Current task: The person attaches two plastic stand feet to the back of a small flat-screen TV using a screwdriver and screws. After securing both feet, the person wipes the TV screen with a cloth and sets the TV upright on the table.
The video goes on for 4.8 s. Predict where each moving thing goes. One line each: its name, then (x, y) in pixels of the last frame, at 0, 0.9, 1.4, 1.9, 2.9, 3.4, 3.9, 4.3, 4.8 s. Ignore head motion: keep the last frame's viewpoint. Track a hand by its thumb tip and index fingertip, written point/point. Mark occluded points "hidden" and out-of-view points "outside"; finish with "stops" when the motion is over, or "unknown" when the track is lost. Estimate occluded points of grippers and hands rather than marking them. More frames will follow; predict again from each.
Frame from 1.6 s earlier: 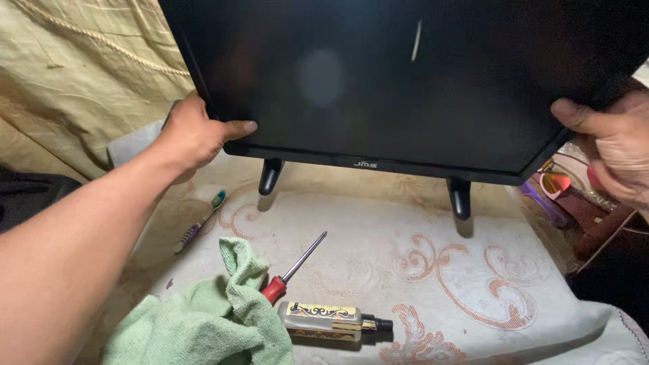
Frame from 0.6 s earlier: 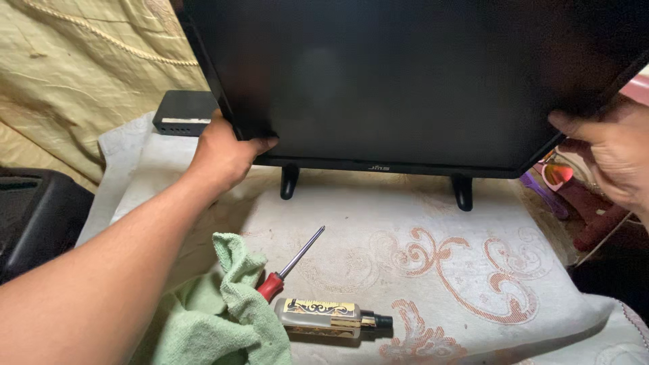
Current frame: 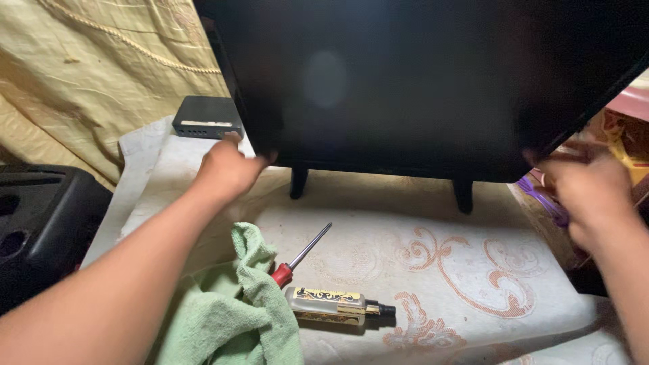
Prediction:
black flat-screen TV: (411, 73) (396, 78) stops
light green cloth: (233, 309) (229, 320) (218, 271) (279, 256) (272, 282) (282, 280) (294, 268) (307, 261) (317, 261)
small black set-top box: (209, 116) (209, 116) (209, 116) (209, 116) (193, 91) (203, 104) (204, 114) (213, 154) (263, 198)
left hand: (273, 156)/(238, 144) (252, 238)/(239, 245) (204, 178)/(233, 184) (256, 173)/(273, 188) (178, 79)/(153, 91) (198, 109)/(173, 109) (190, 101)/(183, 110) (187, 141)/(191, 150) (246, 185)/(250, 199)
right hand: (538, 160)/(549, 147) (350, 271)/(355, 266) (277, 286)/(293, 232) (352, 196)/(318, 200) (317, 237)/(301, 238) (329, 237)/(312, 239) (344, 211)/(328, 217) (369, 204)/(356, 212) (397, 203)/(371, 209)

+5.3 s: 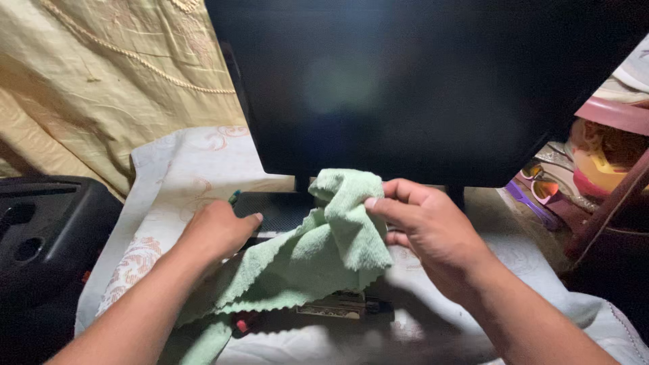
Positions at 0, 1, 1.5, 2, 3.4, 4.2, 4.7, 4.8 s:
black flat-screen TV: (406, 79) (396, 86) (406, 92) (454, 102) (462, 122) (474, 104) stops
light green cloth: (309, 253) (244, 233) (256, 228) (293, 191) (348, 180) (430, 191) (453, 168) (443, 158)
small black set-top box: (274, 213) (308, 219) stops
left hand: (260, 218)/(231, 226) (253, 161)/(226, 145) (272, 147)/(268, 127) (315, 118)/(319, 109) (344, 132)/(353, 133) (395, 149)/(407, 137) (443, 181)/(430, 124) (421, 172)/(428, 122)
right hand: (368, 201)/(361, 205) (494, 171)/(516, 175) (541, 129)/(542, 119) (603, 134)/(608, 153) (552, 190)/(584, 207) (484, 171)/(456, 162) (490, 143)/(460, 144) (490, 125)/(451, 127)

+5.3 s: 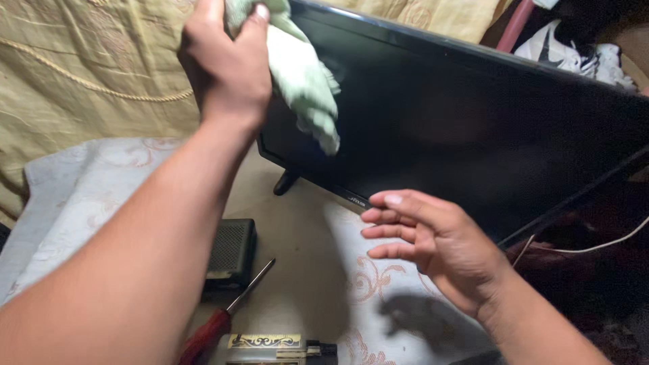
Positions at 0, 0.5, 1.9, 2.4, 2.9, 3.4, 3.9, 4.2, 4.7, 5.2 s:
light green cloth: (299, 71) (279, 129) (471, 198) (433, 247) (602, 168) (518, 223) (445, 244) (415, 240) (339, 272) (282, 266)
left hand: (258, 12)/(241, 3) (265, 112)/(262, 92) (461, 173)/(443, 155) (411, 246)/(408, 205) (518, 265)/(490, 176) (428, 254)/(410, 195) (374, 255)/(367, 213) (372, 245)/(352, 210) (349, 275)/(323, 242) (255, 253)/(252, 245)
right hand: (394, 192)/(371, 202) (381, 252)/(370, 263) (459, 252)/(422, 266) (455, 221)/(419, 218) (579, 181)/(648, 167) (489, 219)/(534, 215) (443, 243)/(459, 248) (413, 242)/(414, 237) (356, 246)/(340, 248) (347, 253)/(337, 256)

